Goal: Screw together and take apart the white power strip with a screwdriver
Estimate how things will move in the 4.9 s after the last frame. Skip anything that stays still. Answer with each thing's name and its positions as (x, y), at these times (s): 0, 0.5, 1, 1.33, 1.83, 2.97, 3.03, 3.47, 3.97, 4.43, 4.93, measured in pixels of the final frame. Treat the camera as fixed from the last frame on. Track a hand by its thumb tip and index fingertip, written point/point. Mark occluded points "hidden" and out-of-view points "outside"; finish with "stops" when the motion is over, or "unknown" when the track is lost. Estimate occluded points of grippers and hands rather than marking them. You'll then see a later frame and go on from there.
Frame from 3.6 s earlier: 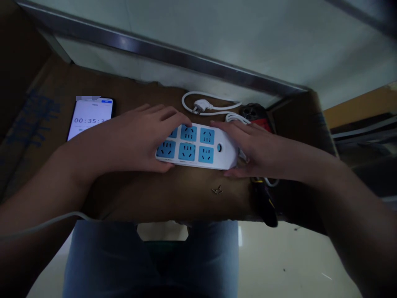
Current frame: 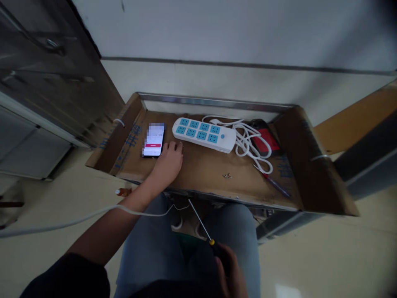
white power strip with blue sockets: (203, 134) (203, 134) (203, 134) (203, 134) (205, 134) hidden hidden (200, 138) (199, 141) stops
black and yellow screwdriver: (212, 243) (216, 244) (218, 240) (222, 247) (246, 271) (254, 256) (256, 255) (272, 213) (278, 194) (284, 181) (291, 180)
left hand: (181, 156)/(181, 145) (185, 152)/(188, 153) (216, 176)/(221, 176) (224, 176)/(228, 176) (201, 156)/(206, 129) unknown
right hand: (216, 258)/(217, 247) (219, 260)/(219, 248) (220, 258)/(221, 245) (225, 264)/(225, 251) (239, 282)/(238, 271) (248, 266)/(247, 256) (251, 265)/(249, 255) (265, 226)/(268, 217) (273, 209)/(280, 199) (278, 197)/(286, 188) (298, 193)/(279, 196)

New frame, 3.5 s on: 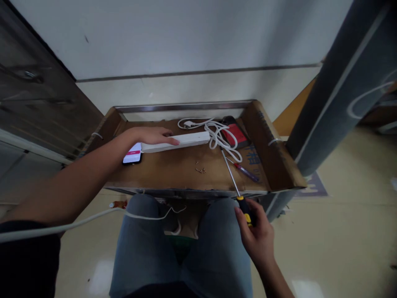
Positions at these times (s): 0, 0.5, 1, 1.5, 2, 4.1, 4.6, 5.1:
black and yellow screwdriver: (240, 199) (234, 180) (234, 168) (236, 165) (238, 164) (228, 180) stops
left hand: (178, 142)/(174, 138) (179, 133)/(172, 154) (178, 132)/(173, 153) (180, 135)/(174, 153) (180, 136)/(175, 146) (180, 142)/(174, 138) (180, 141)/(173, 139) unknown
right hand: (237, 212)/(243, 204) (237, 194)/(243, 184) (237, 182)/(242, 173) (240, 173)/(241, 181) (240, 177)/(249, 168) (225, 189)/(233, 184) (229, 186)/(228, 186) (231, 186)/(232, 183)

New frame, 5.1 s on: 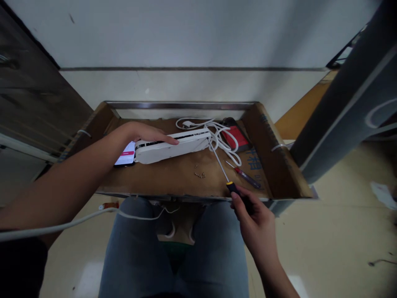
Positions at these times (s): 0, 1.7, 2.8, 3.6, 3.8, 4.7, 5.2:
white power strip back cover: hidden (172, 144) (174, 144) (174, 146) (175, 148) (176, 155) (178, 155)
black and yellow screwdriver: (230, 184) (231, 156) (224, 154) (228, 179) (232, 186) (241, 207) (242, 198)
right hand: (234, 195)/(233, 189) (238, 180)/(245, 167) (233, 184)/(236, 169) (237, 216)/(229, 211) (242, 226)/(238, 222) (246, 231)/(251, 225) (250, 215)/(251, 202)

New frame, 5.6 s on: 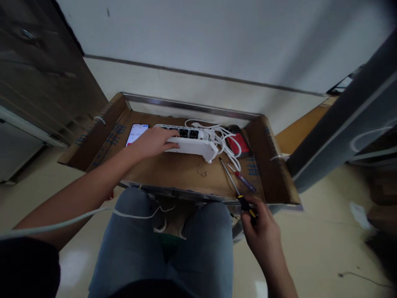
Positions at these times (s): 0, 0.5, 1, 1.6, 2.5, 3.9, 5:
white power strip back cover: (185, 147) (186, 147) (187, 151) (185, 162) (185, 164) (180, 162) (180, 162)
black and yellow screwdriver: (240, 197) (237, 198) (235, 199) (234, 197) (235, 197) (200, 108) (196, 120)
left hand: (177, 146)/(177, 140) (179, 142)/(181, 135) (176, 149)/(176, 142) (169, 166)/(172, 161) (175, 174)/(174, 164) (171, 121)/(173, 123) (169, 119)/(169, 121)
right hand: (246, 211)/(245, 200) (240, 211)/(240, 198) (237, 212)/(238, 197) (235, 210)/(237, 197) (234, 209)/(240, 199) (212, 90)/(226, 88) (200, 103)/(209, 102)

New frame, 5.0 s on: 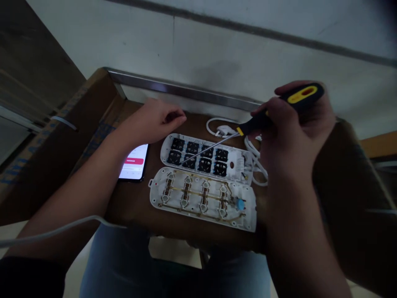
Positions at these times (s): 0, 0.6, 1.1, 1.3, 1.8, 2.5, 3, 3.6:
black and yellow screwdriver: (241, 131) (228, 147) (236, 143) (251, 131) (263, 119) (269, 129) (294, 132) (297, 137)
left hand: (184, 120)/(183, 121) (188, 125)/(187, 125) (188, 126)/(186, 125) (187, 125)/(185, 125) (186, 126)/(184, 126) (190, 126)/(187, 123) (192, 128)/(188, 125) (193, 154)/(196, 132)
right hand: (268, 101)/(277, 95) (249, 113)/(249, 105) (257, 110)/(251, 106) (283, 100)/(273, 99) (300, 96)/(302, 95) (308, 95)/(305, 94) (348, 93)/(344, 93) (341, 91)/(324, 91)

